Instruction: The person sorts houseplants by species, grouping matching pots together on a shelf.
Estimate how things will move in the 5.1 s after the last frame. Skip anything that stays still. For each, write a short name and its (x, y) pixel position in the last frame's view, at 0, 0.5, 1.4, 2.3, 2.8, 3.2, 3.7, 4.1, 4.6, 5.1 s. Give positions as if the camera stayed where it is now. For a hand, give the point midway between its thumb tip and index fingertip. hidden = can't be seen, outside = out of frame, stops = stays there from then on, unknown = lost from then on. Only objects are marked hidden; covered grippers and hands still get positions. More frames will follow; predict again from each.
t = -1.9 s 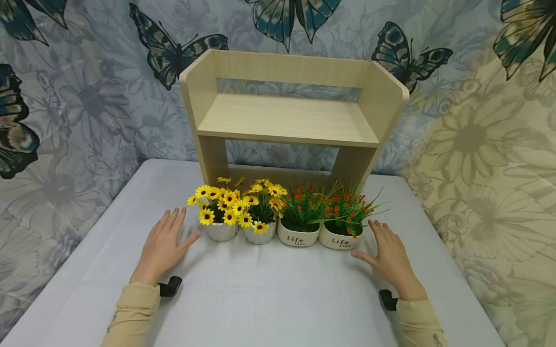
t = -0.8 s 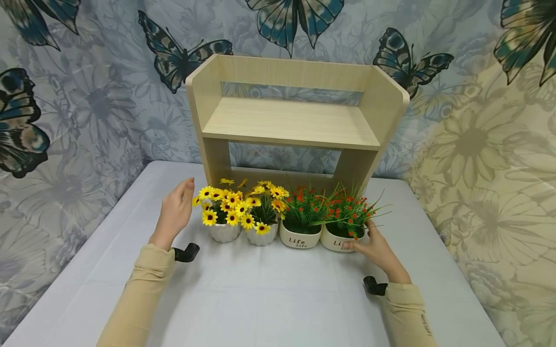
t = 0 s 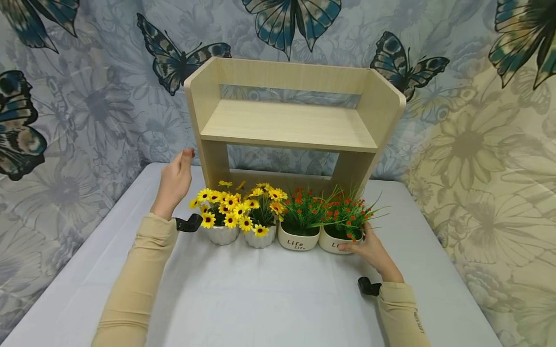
red-flowered plant in cream Life pot: (342, 229) (342, 230) (342, 230) (367, 226) (368, 209) (355, 198) (341, 175) (324, 157) (296, 135) (272, 111)
left hand: (198, 149) (207, 146) (205, 134) stops
right hand: (359, 231) (357, 232) (356, 232) (379, 231) (380, 216) (367, 208) (355, 188) (338, 162) (310, 138) (286, 113)

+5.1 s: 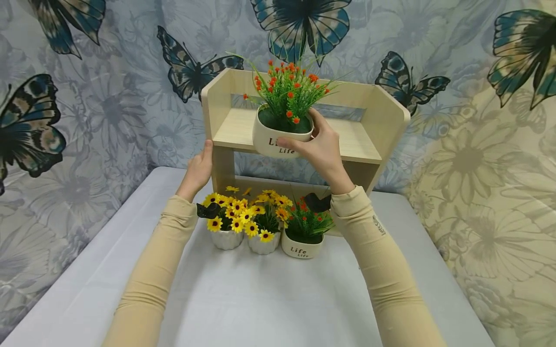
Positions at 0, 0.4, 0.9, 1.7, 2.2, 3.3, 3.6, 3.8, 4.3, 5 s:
red-flowered plant in cream Life pot: (284, 120) (276, 114) (268, 107) (260, 110) stops
right hand: (297, 123) (291, 114) (284, 107) (276, 108) (274, 107) (290, 108) (305, 111) (315, 113) (324, 134) (321, 176)

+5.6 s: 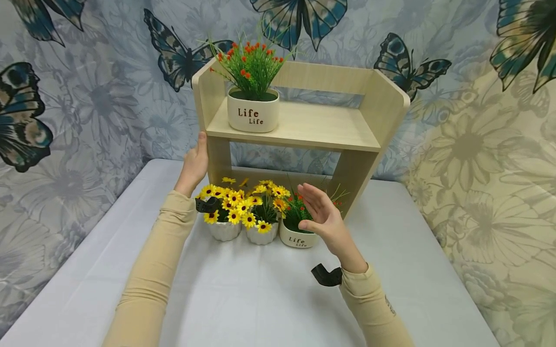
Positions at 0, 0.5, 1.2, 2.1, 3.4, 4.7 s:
red-flowered plant in cream Life pot: (300, 224) (300, 224) (300, 224) (300, 224) (303, 224) (321, 226)
right hand: (310, 204) (312, 233) (332, 236) (326, 228) (313, 226) (331, 232)

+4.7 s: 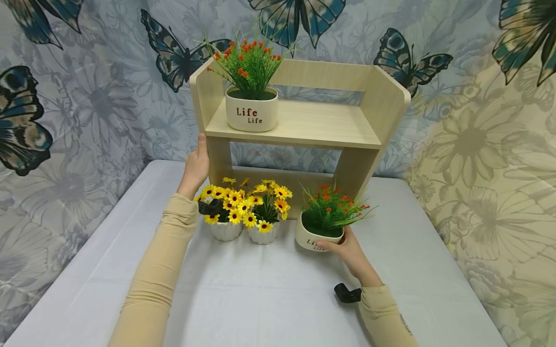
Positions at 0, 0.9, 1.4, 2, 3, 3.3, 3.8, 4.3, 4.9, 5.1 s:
red-flowered plant in cream Life pot: (322, 225) (336, 209) (344, 190) (359, 153) (343, 110) (340, 104) (337, 100) stops
right hand: (333, 230) (346, 214) (355, 192) (371, 157) (357, 116) (354, 110) (351, 104) (350, 104) (348, 107) (356, 103)

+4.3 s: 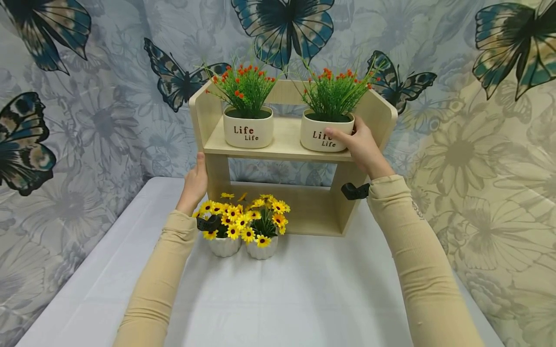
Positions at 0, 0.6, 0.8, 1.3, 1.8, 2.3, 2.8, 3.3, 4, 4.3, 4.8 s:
right hand: (342, 121) (340, 123) (347, 119) (359, 117) (367, 139) (346, 177) (325, 203) (303, 226) (286, 238) (278, 237) (271, 235)

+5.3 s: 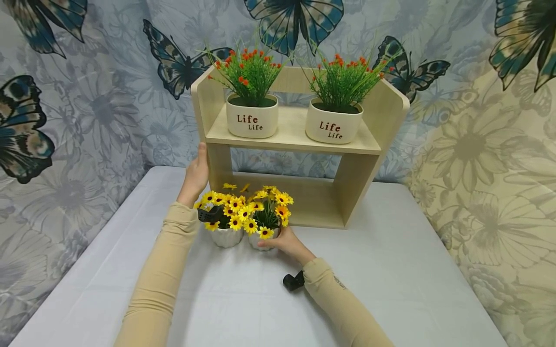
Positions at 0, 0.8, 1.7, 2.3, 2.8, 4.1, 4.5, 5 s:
yellow daisies in white ribbed pot: (265, 222) (266, 221) (276, 199) (271, 190) stops
right hand: (270, 227) (268, 229) (282, 212) (275, 202) (272, 199) (274, 198) (281, 202) (282, 218)

